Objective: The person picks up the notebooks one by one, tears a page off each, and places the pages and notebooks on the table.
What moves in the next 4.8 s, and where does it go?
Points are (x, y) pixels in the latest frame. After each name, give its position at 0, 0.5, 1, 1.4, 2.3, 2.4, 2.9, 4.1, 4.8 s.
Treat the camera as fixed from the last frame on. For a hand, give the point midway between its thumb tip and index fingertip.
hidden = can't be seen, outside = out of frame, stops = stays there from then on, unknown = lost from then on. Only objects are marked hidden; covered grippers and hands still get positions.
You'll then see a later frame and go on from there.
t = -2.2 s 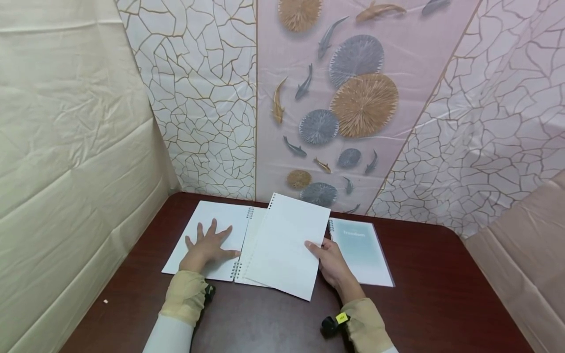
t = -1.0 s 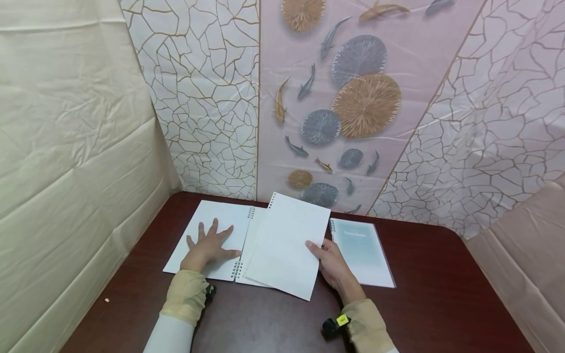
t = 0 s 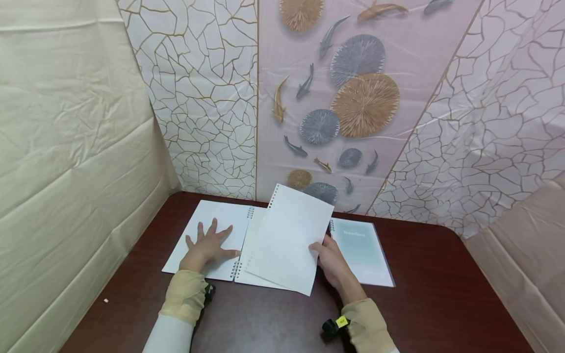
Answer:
white hole-punched notebook page: (292, 238) (296, 225) (301, 236) (300, 236) (297, 275) (294, 278) (288, 299) (271, 323) (265, 328)
right hand: (314, 237) (322, 225) (329, 222) (331, 223) (316, 248) (315, 250) (303, 267) (283, 294) (278, 301)

